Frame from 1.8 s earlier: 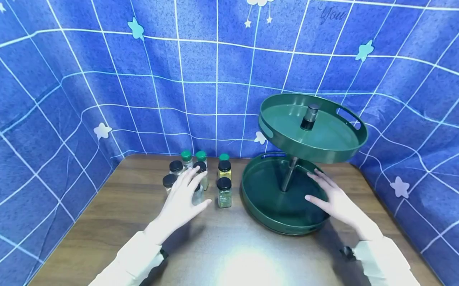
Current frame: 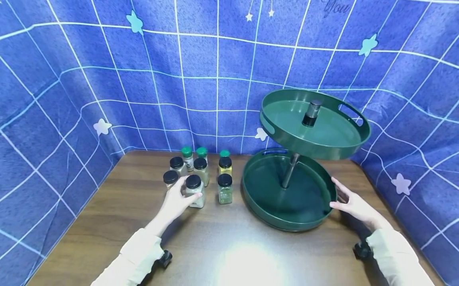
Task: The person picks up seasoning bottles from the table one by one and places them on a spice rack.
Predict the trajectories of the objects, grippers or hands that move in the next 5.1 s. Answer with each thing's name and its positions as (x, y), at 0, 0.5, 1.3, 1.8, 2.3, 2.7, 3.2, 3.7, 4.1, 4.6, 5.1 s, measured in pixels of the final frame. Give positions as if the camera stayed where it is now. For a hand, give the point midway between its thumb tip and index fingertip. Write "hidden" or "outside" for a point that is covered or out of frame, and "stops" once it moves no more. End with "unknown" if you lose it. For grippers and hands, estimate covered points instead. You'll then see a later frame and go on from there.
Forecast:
black-capped jar of white seasoning: (195, 191) (195, 192) (197, 192) (199, 183) (202, 170) (212, 158) (228, 150) (243, 143) (251, 144) (257, 151) (259, 155)
left hand: (192, 186) (192, 186) (194, 184) (195, 174) (200, 162) (210, 150) (227, 142) (242, 136) (249, 138) (255, 145) (258, 149)

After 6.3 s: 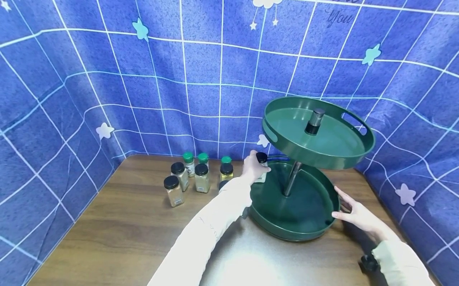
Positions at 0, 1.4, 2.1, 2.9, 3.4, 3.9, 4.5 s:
left hand: (259, 161) (245, 153) (225, 173) (218, 187) stops

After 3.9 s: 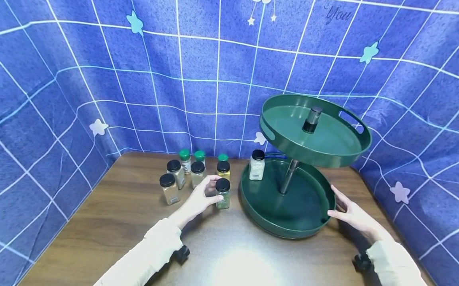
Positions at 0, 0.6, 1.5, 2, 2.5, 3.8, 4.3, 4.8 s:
black-capped jar of green herbs: (223, 194) (223, 194) (229, 183) (237, 173) (246, 166) (251, 171) (251, 176) (250, 177)
left hand: (217, 187) (217, 187) (225, 176) (232, 165) (241, 158) (247, 165) (246, 169) (246, 171)

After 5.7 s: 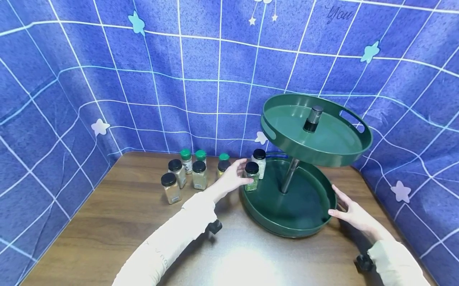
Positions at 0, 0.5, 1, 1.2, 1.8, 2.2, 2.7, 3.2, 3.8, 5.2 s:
left hand: (245, 170) (243, 168) (236, 165) (231, 166) (214, 169) (196, 177) (170, 184) (160, 183) (164, 182) (165, 184)

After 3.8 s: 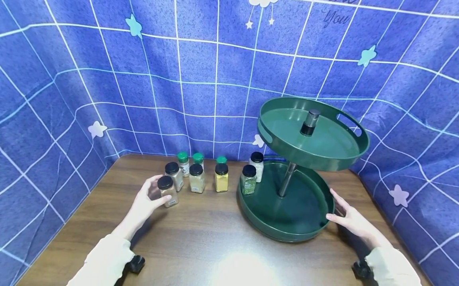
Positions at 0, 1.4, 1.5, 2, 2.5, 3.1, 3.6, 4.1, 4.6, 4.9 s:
black-capped jar of brown spice: (168, 191) (168, 192) (168, 192) (169, 190) (172, 187) (179, 180) (190, 174) (204, 170) (220, 169) (232, 171)
left hand: (161, 185) (161, 187) (161, 187) (163, 185) (166, 181) (174, 174) (184, 168) (199, 163) (216, 162) (228, 165)

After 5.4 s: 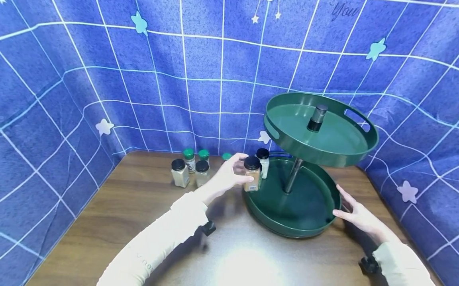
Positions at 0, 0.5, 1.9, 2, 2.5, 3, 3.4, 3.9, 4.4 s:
black-capped jar of brown spice: (252, 174) (257, 181) (256, 189) stops
left hand: (245, 168) (252, 174) (251, 185) (250, 184) (237, 172) (224, 166) stops

